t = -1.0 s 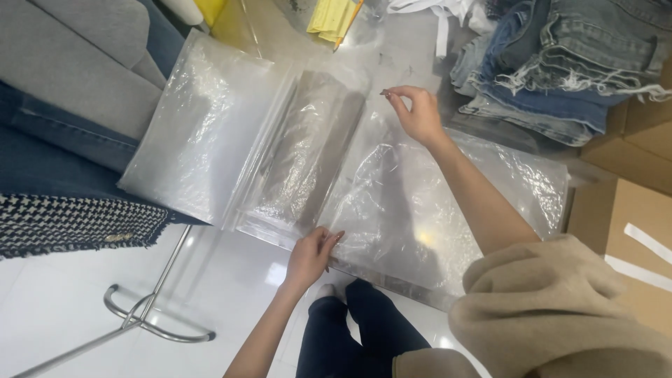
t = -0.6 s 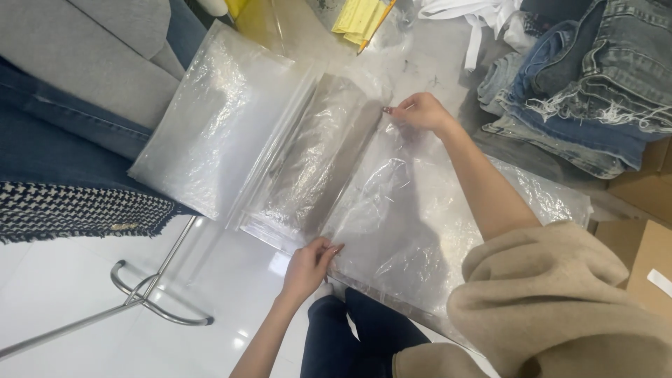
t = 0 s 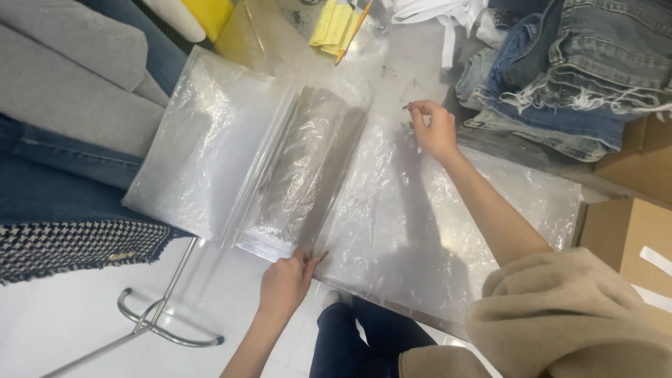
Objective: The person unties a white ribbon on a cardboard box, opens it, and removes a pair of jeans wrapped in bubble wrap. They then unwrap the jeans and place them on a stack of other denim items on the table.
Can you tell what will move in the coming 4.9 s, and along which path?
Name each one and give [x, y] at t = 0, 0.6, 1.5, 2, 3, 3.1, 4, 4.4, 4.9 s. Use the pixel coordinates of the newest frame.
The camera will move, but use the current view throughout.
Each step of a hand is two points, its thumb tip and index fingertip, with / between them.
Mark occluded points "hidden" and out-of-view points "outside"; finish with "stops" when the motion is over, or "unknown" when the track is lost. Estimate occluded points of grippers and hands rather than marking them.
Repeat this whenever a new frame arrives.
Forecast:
large clear plastic bag: [443, 225] [452, 234] [454, 237] [445, 229] [444, 230] [446, 230] [479, 235] [463, 241] [457, 242]
left hand: [317, 260]/[303, 257] [429, 162]/[432, 135] [440, 206]/[451, 176] [387, 214]/[381, 185] [367, 241]/[377, 215] [367, 240]/[382, 215] [448, 258]/[454, 245] [395, 219]/[401, 211] [425, 201]/[409, 196]
right hand: [416, 107]/[408, 108] [427, 181]/[425, 162] [453, 201]/[460, 174] [537, 240]/[555, 220] [538, 281]/[570, 274] [534, 278]/[573, 275] [452, 252]/[458, 258] [406, 240]/[413, 246] [555, 178]/[550, 173]

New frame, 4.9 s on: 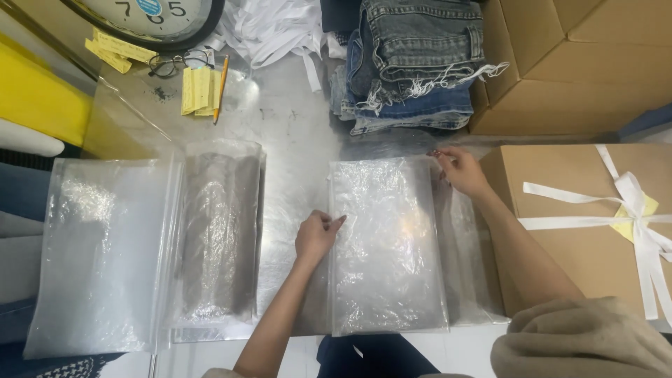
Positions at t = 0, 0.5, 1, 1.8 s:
large clear plastic bag: [385, 245] [371, 251] [378, 229] [373, 228]
left hand: [340, 221]/[327, 221] [322, 224]/[320, 224] [324, 212]/[324, 212] [326, 210]/[326, 210]
right hand: [439, 155]/[436, 151] [413, 169]/[418, 174] [350, 179]/[342, 160] [383, 260]/[372, 236]

